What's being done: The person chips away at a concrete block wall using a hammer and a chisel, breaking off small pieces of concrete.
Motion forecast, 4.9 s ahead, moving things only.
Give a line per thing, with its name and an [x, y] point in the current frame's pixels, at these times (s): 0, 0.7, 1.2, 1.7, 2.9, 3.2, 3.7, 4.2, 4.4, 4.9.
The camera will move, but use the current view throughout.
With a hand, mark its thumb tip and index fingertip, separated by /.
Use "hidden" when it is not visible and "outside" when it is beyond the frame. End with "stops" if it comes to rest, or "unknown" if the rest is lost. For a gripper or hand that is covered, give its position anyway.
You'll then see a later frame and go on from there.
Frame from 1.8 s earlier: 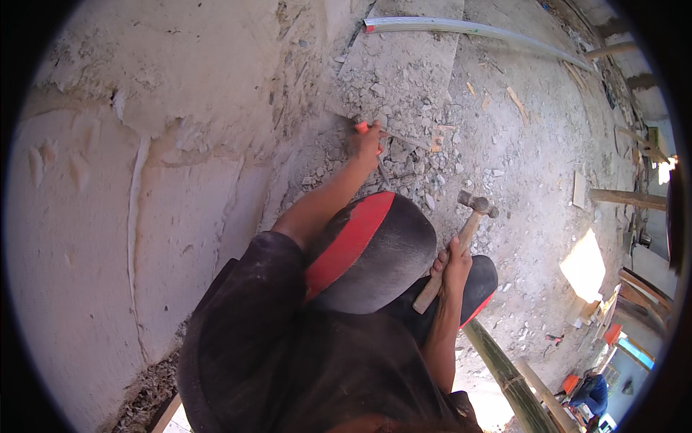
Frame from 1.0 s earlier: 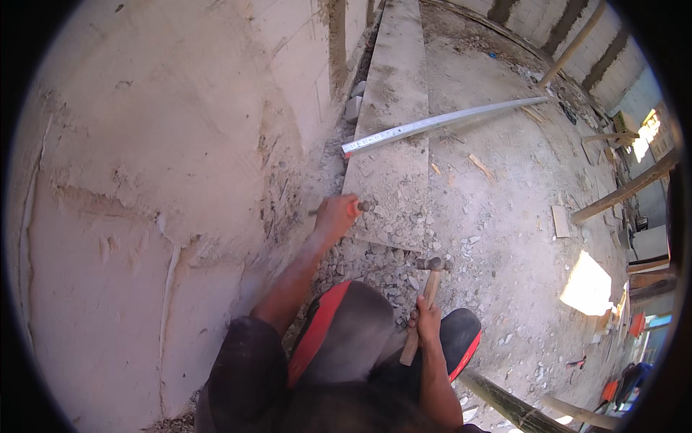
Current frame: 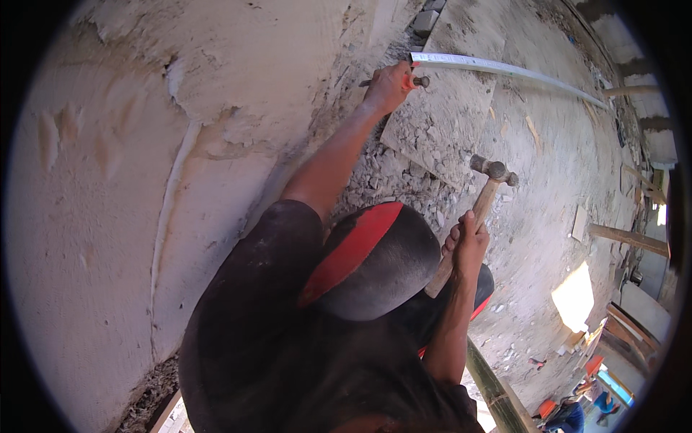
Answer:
ball-peen hammer with wooden handle: [477, 214] [598, 150] [587, 136] [586, 123] [497, 192] [490, 210] [501, 246] [506, 247] [500, 235] [548, 164]
steel chisel with orange grip: [395, 82] [390, 77] [387, 73] [388, 73] [424, 100] [403, 113] [387, 112] [407, 89] [390, 89] [382, 84]
large broken concrete chunk: hidden hidden hidden hidden hidden [372, 133] [449, 247] stops
left hand: [411, 85]/[408, 75] [405, 75]/[399, 72] [403, 71]/[394, 70] [405, 70]/[396, 69] [445, 99]/[438, 94] [427, 109]/[417, 108] [408, 112]/[404, 116] [434, 90]/[422, 87] [410, 90]/[406, 84] [403, 81]/[399, 77]
right hand: [470, 210]/[462, 223] [576, 136]/[558, 114] [607, 128]/[565, 107] [608, 107]/[568, 94] [492, 191]/[483, 202] [485, 207]/[476, 217] [496, 246]/[486, 253] [499, 247]/[489, 253] [496, 233]/[484, 239] [510, 160]/[500, 151]

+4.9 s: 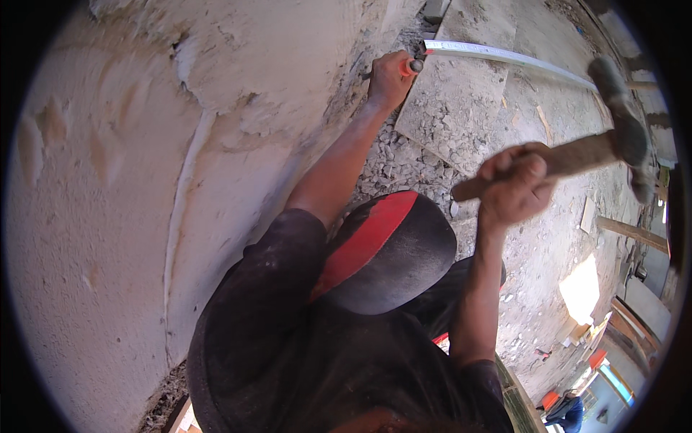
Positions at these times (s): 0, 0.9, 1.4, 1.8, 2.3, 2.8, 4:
ball-peen hammer with wooden handle: [568, 159] [486, 112] [528, 175] [583, 153] [503, 97] [455, 93] [499, 194]
steel chisel with orange grip: [394, 70] [394, 67] [406, 68] [397, 57] [396, 50] [397, 46] [427, 109]
left hand: [414, 68]/[411, 63] [412, 66]/[404, 61] [426, 73]/[424, 68] [416, 54]/[411, 50] [414, 49]/[408, 46] [413, 48]/[408, 45] [438, 110]/[437, 110]
right hand: [532, 153]/[520, 143] [465, 113]/[464, 121] [522, 175]/[508, 186] [556, 139]/[537, 130] [497, 98]/[486, 102] [450, 100]/[454, 111] [489, 195]/[482, 207]

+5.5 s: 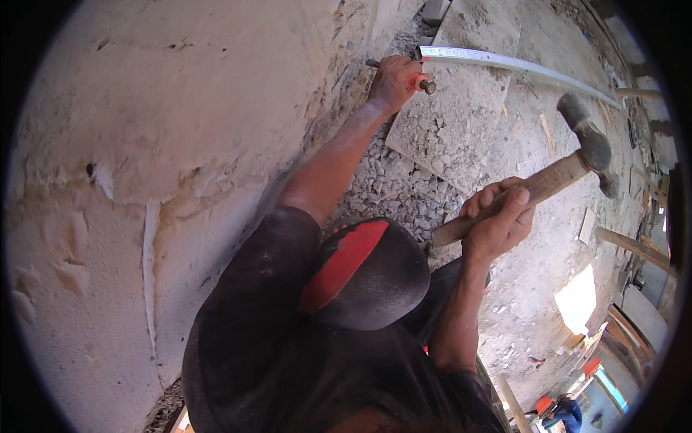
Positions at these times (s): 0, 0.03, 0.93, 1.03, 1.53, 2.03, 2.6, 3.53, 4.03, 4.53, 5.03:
ball-peen hammer with wooden handle: [541, 185] [545, 189] [523, 146] [519, 162] [484, 214] [512, 209] [515, 184] [515, 222] [533, 207] [442, 154] [486, 224]
steel chisel with orange grip: [402, 75] [403, 75] [397, 62] [403, 64] [410, 148] [386, 106] [383, 103] [390, 111] [385, 96] [379, 98] [393, 156]
left hand: [426, 79]/[417, 75] [427, 79]/[417, 75] [415, 68]/[410, 63] [418, 65]/[413, 60] [425, 145]/[419, 142] [411, 110]/[403, 105] [407, 111]/[401, 107] [417, 115]/[410, 111] [405, 99]/[399, 94] [406, 95]/[396, 93] [418, 168]/[412, 161]
right hand: [529, 190]/[504, 184] [536, 195]/[509, 185] [498, 148]/[479, 157] [490, 145]/[472, 149] [476, 215]/[464, 228] [500, 218]/[486, 226] [501, 189]/[480, 200] [508, 225]/[490, 237] [512, 200]/[496, 191] [446, 163]/[442, 174] [479, 224]/[470, 237]

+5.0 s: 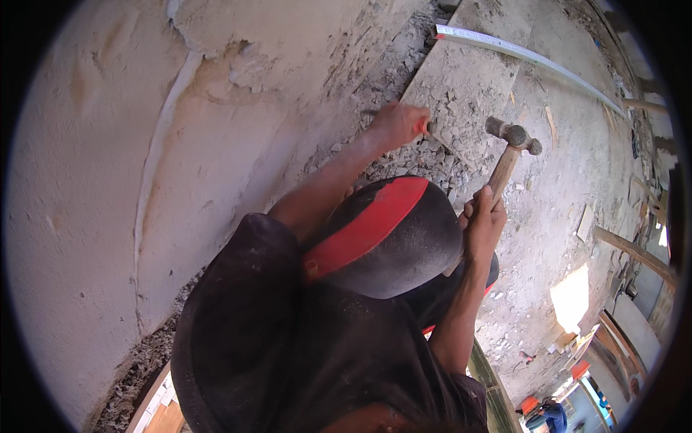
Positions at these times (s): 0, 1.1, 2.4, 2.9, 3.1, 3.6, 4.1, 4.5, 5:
ball-peen hammer with wooden handle: [494, 186] [530, 138] [503, 180] [520, 161] [507, 162] [594, 172] [580, 137] [580, 136] [477, 187]
steel chisel with orange grip: [402, 121] [382, 65] [383, 94] [376, 93] [374, 93] [364, 81] [364, 82] [364, 79] [397, 147]
left hand: [427, 134]/[421, 127] [408, 74]/[397, 68] [406, 98]/[403, 92] [395, 96]/[388, 89] [393, 91]/[385, 84] [384, 75]/[373, 72] [383, 72]/[372, 72] [384, 73]/[371, 73] [415, 141]/[409, 137]
right hand: [487, 185]/[478, 199] [518, 138]/[499, 146] [496, 180]/[487, 197] [511, 167]/[496, 177] [498, 171]/[484, 180] [572, 148]/[546, 132] [552, 115]/[530, 108] [568, 116]/[537, 114] [467, 189]/[460, 197]

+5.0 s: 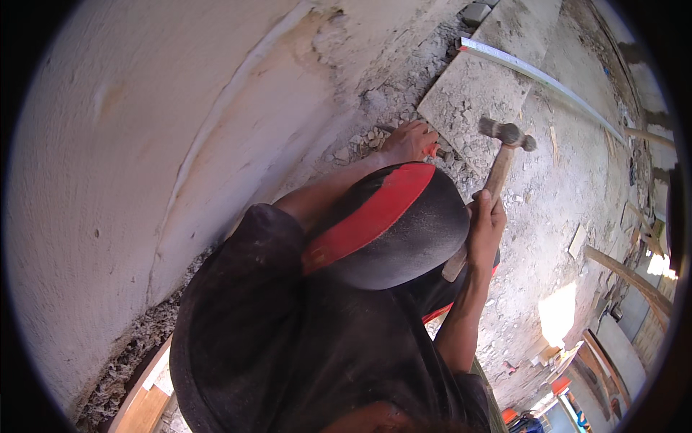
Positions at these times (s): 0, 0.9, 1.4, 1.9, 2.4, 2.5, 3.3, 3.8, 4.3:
ball-peen hammer with wooden handle: [492, 189] [514, 197] [556, 253] [544, 216] [466, 164] [486, 176] [534, 187] [507, 150] [458, 142]
steel chisel with orange grip: [416, 144] [398, 104] [399, 101] [399, 95] [387, 94] [387, 98] [398, 94] [400, 89] [385, 79]
left hand: [434, 141]/[429, 137] [424, 107]/[419, 102] [424, 107]/[420, 104] [421, 96]/[415, 90] [415, 92]/[408, 87] [415, 95]/[406, 89] [429, 99]/[425, 96] [419, 93]/[416, 84] [410, 78]/[402, 75]
right hand: [483, 189]/[475, 197] [505, 201]/[493, 208] [536, 237]/[515, 220] [517, 205]/[500, 197] [481, 180]/[475, 185] [482, 182]/[474, 194] [529, 186]/[512, 195] [494, 150]/[482, 159] [456, 152]/[455, 161]

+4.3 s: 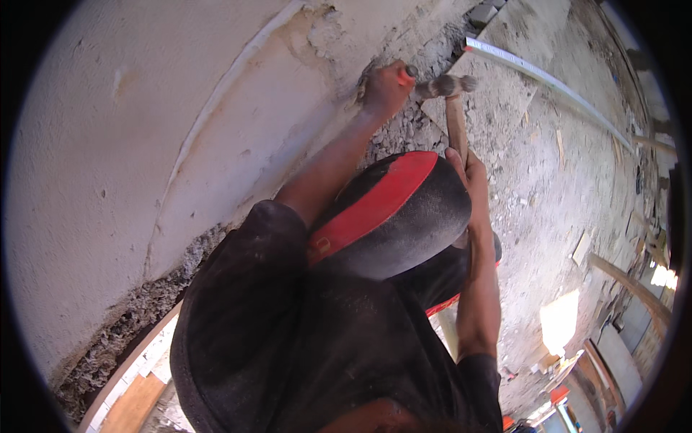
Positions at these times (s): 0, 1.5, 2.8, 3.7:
ball-peen hammer with wooden handle: [458, 143] [542, 214] [528, 183] [582, 194]
steel chisel with orange grip: [389, 80] [399, 103] [397, 106] [387, 89]
left hand: [414, 80]/[406, 76] [422, 107]/[420, 101] [419, 106]/[414, 103] [408, 88]/[399, 85]
right hand: [456, 152]/[455, 161] [518, 208]/[496, 204] [521, 183]/[502, 195] [560, 174]/[532, 166]

